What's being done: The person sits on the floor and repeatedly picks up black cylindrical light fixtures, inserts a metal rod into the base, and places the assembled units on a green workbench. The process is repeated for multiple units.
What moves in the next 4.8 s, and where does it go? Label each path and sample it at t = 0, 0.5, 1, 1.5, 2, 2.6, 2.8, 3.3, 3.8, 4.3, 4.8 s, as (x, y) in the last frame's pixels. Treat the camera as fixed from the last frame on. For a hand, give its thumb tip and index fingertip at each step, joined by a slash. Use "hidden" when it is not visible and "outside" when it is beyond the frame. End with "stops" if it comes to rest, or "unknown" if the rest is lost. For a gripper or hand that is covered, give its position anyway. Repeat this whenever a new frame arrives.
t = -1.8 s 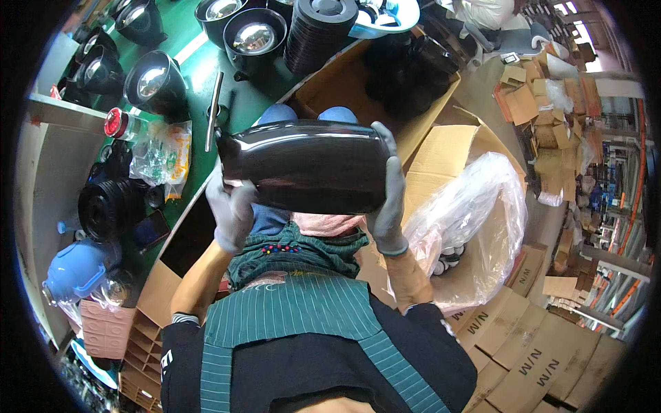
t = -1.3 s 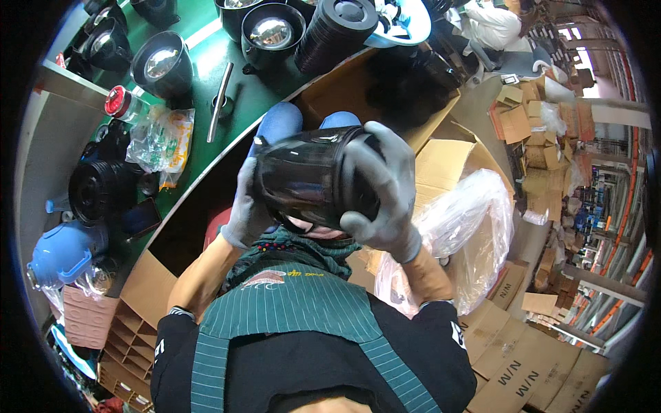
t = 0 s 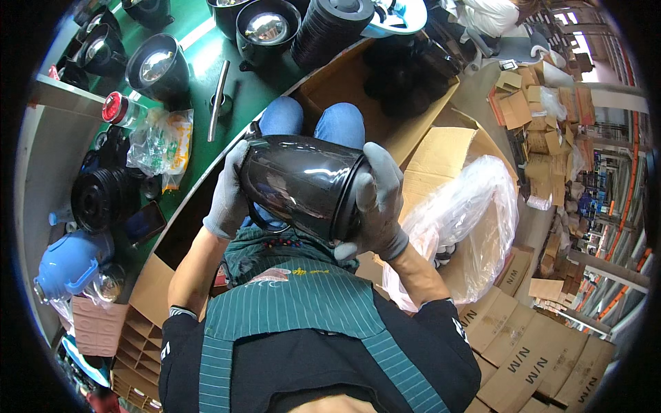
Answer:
black thermos jug: (303, 186) (297, 177) (305, 182) (303, 193) (293, 213) stops
metal T-handle socket wrench: (219, 101) (219, 101) (219, 101) (272, 123) (318, 164) (319, 193) (309, 198) (296, 172) (301, 185) (307, 227) (298, 202)
left hand: (233, 145)/(259, 144) (297, 208)/(270, 181) (242, 203)/(242, 184) (241, 147)/(247, 122) (317, 206)/(300, 163) (290, 202)/(289, 178) (250, 167)/(265, 161) (304, 134)/(297, 160) (355, 150)/(342, 156) (330, 114)/(338, 99) (302, 207)/(277, 207)
right hand: (331, 262)/(357, 171) (356, 200)/(367, 158) (329, 174)/(319, 133) (374, 151)/(335, 123) (309, 110)/(280, 107) (334, 138)/(309, 141) (362, 180)/(352, 198) (331, 250)/(352, 236) (284, 272)/(291, 264) (313, 139)/(248, 171) (319, 103)/(262, 102)

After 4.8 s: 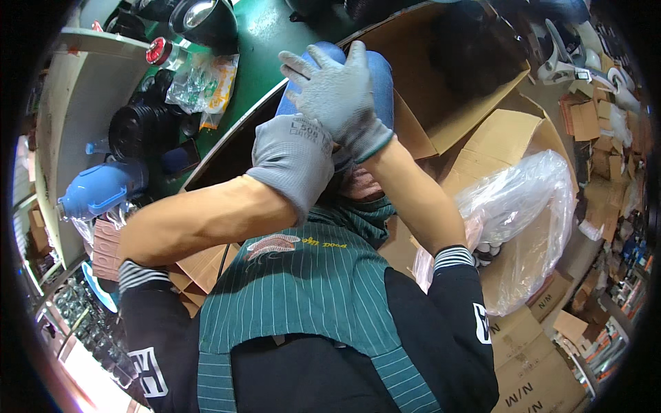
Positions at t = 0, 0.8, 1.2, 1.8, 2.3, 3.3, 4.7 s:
black thermos jug: (325, 164) (325, 164) (325, 164) (325, 164) (325, 164) (325, 164) (259, 41)
metal T-handle socket wrench: (323, 145) (318, 107) (313, 112) (315, 105) (309, 112) (333, 135) hidden
left hand: (328, 154)/(302, 150) (326, 142)/(285, 145) (333, 137)/(288, 139) (341, 130)/(293, 128) (326, 138)/(288, 119) (316, 152)/(316, 121) (238, 106)/(191, 77)
right hand: (358, 45)/(302, 45) (337, 45)/(313, 52) (345, 42)/(338, 65) (340, 44)/(331, 65) (351, 52)/(352, 78) (405, 123)/(403, 156) (361, 12)/(316, 12)

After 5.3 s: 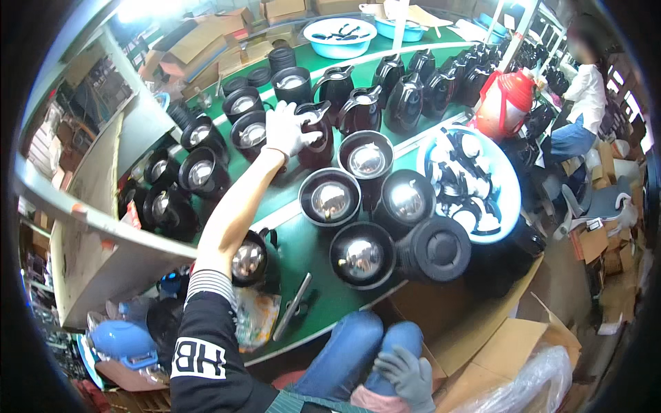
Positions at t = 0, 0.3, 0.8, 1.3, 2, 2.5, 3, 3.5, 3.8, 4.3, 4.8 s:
black thermos jug: (292, 88) (289, 87) (262, 59) (318, 400) (318, 339) (323, 348) (339, 371) (341, 378) (331, 374) (343, 388) (348, 385)
round black base cap: (442, 249) (442, 249) (442, 249) (442, 249) (442, 249) (372, 365) (392, 394) (399, 388) (392, 386) (404, 398) (409, 397)
left hand: (315, 135)/(310, 117) (284, 98)/(290, 86) (237, 90)/(245, 72) outside/(298, 406) (305, 349)/(314, 328) (314, 353)/(324, 332) (324, 376)/(340, 356) (306, 378)/(314, 364) (301, 374)/(309, 361) (315, 397)/(319, 376) (316, 382)/(319, 366)
right hand: (425, 358)/(394, 349) (432, 362)/(399, 355) (392, 365)/(374, 343) outside/(351, 410) (399, 334)/(434, 294) (356, 400)/(373, 347) outside/(392, 379) (409, 395)/(402, 356) outside/(415, 374) (407, 408)/(404, 369) outside/(413, 376)

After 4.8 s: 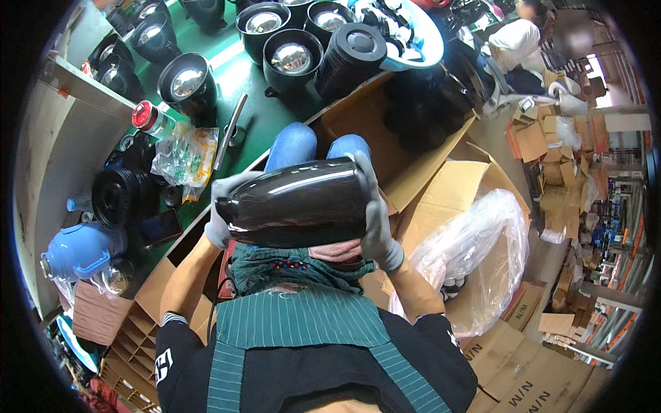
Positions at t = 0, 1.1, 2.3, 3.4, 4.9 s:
black thermos jug: (296, 202) (306, 222) (303, 230) (303, 230) (292, 168)
metal T-handle socket wrench: (231, 132) (322, 181) (322, 201) (302, 198) (238, 120)
round black base cap: (362, 194) (306, 213) (303, 221) (303, 221) (351, 133)
left hand: (261, 196)/(263, 179) (291, 198)/(310, 168) (394, 173)/(399, 184) (306, 217)/(272, 217) (259, 212)/(234, 169)
right hand: (371, 202)/(360, 154) (395, 167)/(351, 148) (275, 278)/(255, 263) (340, 148)/(344, 176) (373, 152)/(334, 136)

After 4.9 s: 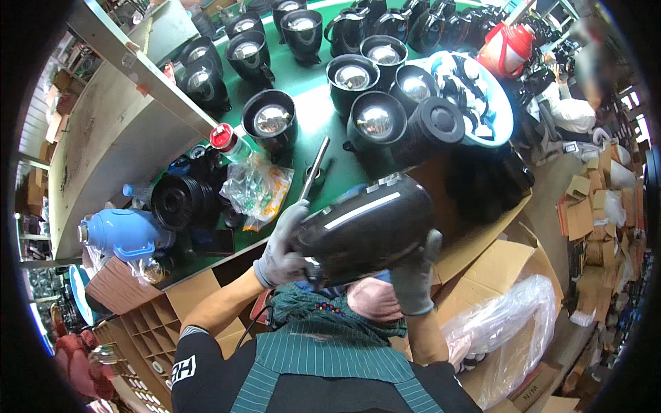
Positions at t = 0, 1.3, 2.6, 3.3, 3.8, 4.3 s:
black thermos jug: (362, 231) (333, 11) (333, 11) hidden hidden hidden
black thermos jug: (303, 35) (303, 33) (345, 226) (331, 211) (347, 249) (355, 249)
round black base cap: (441, 120) (441, 120) (441, 120) (428, 147) (397, 264) (413, 262)
left hand: (320, 262)/(309, 220) (297, 48)/(298, 36) (310, 221)/(313, 195) (315, 222)/(331, 205) (326, 255)/(346, 241) (318, 230)/(329, 220)
right hand: (438, 235)/(406, 209) (400, 234)/(369, 226) (375, 264)/(396, 234) (416, 189)/(443, 141) (375, 307)/(400, 248) (420, 256)/(424, 229)

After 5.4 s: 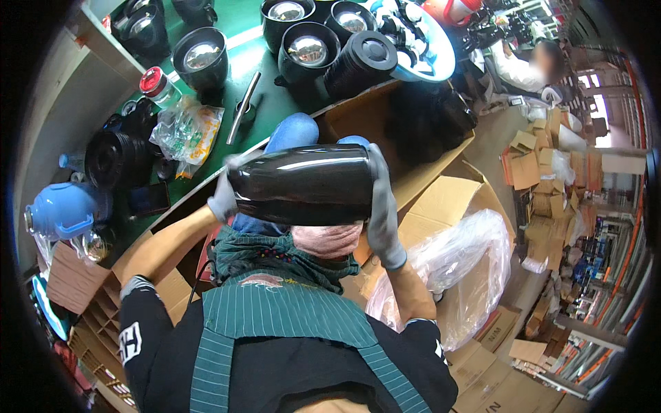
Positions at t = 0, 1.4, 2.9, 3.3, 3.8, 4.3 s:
black thermos jug: (302, 185) (306, 187) (299, 169) (281, 187) (269, 174) (282, 188)
round black base cap: (369, 183) (366, 196) (365, 174) (367, 201) (338, 186) (367, 202)
left hand: (271, 192)/(283, 167) (262, 174)/(293, 155) (251, 149)/(257, 128) (233, 168)/(241, 152) (236, 152)/(242, 133) (235, 166)/(241, 146)
right hand: (369, 192)/(364, 157) (372, 171)/(351, 154) (381, 165)/(351, 150) (340, 256)/(360, 156) (352, 214)/(376, 151) (371, 212)/(372, 148)

